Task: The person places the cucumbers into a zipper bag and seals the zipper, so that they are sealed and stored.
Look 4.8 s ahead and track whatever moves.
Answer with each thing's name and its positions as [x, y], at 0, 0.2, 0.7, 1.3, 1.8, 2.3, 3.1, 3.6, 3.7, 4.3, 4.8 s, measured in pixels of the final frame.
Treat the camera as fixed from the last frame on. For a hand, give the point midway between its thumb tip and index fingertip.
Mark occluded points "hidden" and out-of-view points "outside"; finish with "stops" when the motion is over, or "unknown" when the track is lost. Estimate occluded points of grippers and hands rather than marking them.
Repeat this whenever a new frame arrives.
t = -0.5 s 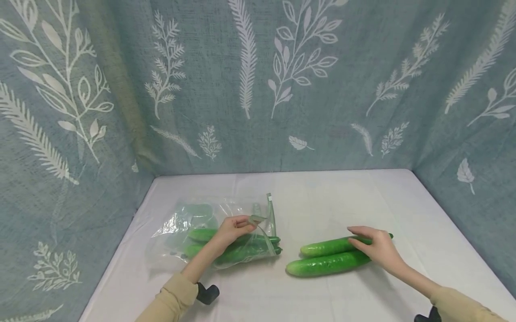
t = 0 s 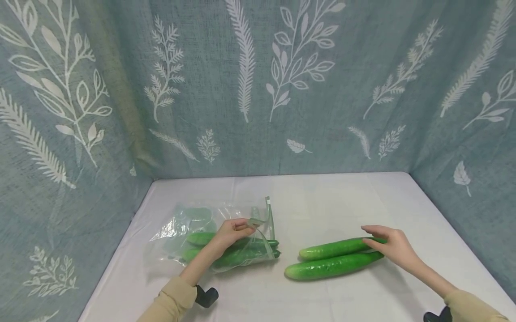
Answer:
green cucumber: [344, 247] [344, 247] [344, 247] [344, 247] [344, 247] [344, 247] [344, 246] [344, 246] [344, 246] [344, 242] [344, 235]
right hand: [349, 231] [357, 229] [369, 227] [368, 235] [368, 237] [367, 236] [369, 239] [370, 238] [369, 238] [369, 235] [372, 228]

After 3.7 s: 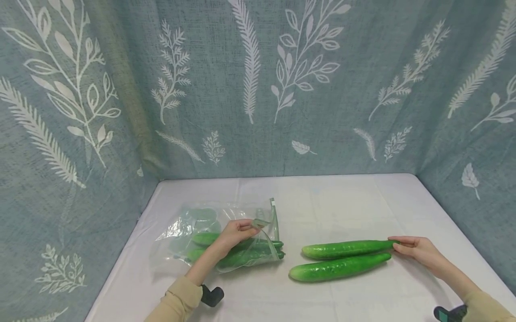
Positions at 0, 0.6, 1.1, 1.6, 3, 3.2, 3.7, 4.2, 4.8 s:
green cucumber: [349, 248] [349, 244] [349, 237] [348, 229] [324, 226] [321, 227] [314, 227] [305, 230] [290, 231]
right hand: [375, 241] [375, 237] [378, 230] [378, 227] [352, 219] [350, 220] [341, 217] [332, 218] [316, 220]

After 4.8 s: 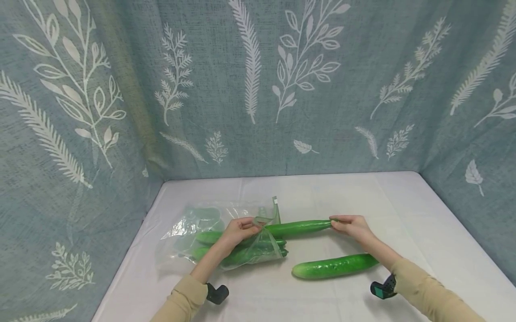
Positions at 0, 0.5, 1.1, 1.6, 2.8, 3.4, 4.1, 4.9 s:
green cucumber: [292, 229] [282, 229] [267, 227] [256, 228] [245, 227] stops
right hand: [318, 219] [307, 220] [292, 222] [280, 227] [274, 227] [278, 227] [287, 229] [308, 234]

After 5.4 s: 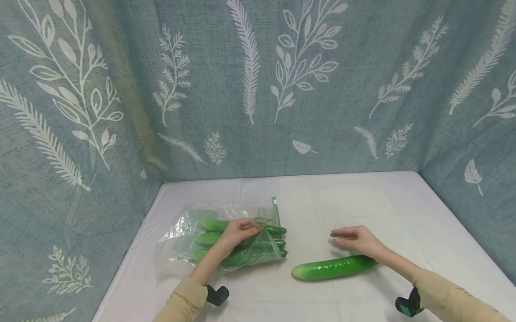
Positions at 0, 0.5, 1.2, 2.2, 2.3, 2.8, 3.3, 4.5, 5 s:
green cucumber: [342, 267] [342, 267] [342, 267] [343, 265] [343, 265] [343, 264] [344, 265] [345, 259] [346, 242]
right hand: [321, 234] [336, 233] [358, 234] [369, 248] [369, 249] [366, 250] [366, 252] [368, 249] [371, 238]

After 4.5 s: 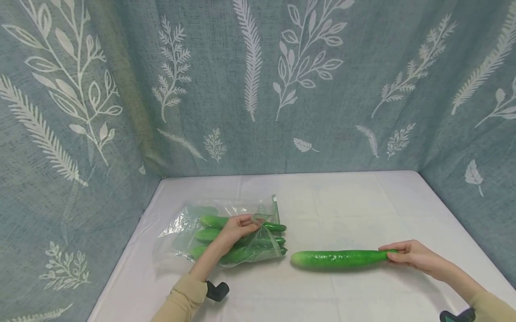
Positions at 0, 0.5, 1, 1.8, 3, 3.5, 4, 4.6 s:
green cucumber: [343, 259] [345, 243] [342, 229] [326, 225] [307, 226] [296, 222] [284, 220] [273, 217]
right hand: [367, 250] [371, 239] [364, 230] [347, 224] [327, 219] [315, 217] [303, 215] [293, 213]

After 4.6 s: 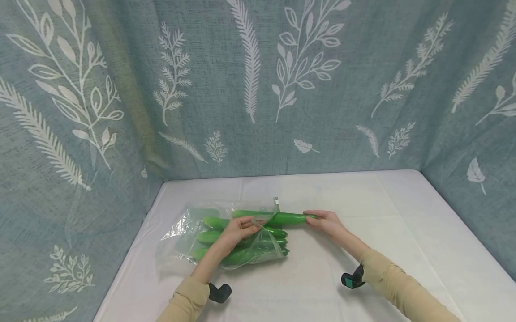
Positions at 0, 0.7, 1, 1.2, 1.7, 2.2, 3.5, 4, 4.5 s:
green cucumber: [274, 218] [261, 217] [257, 216] [253, 215] [248, 215] stops
left hand: [249, 220] [248, 220] [248, 220] [250, 221] [251, 221] [252, 221] [262, 218] [262, 197] [271, 196]
right hand: [294, 214] [281, 216] [276, 217] [273, 217] [270, 217] [267, 217] [282, 238] [272, 263] [268, 271]

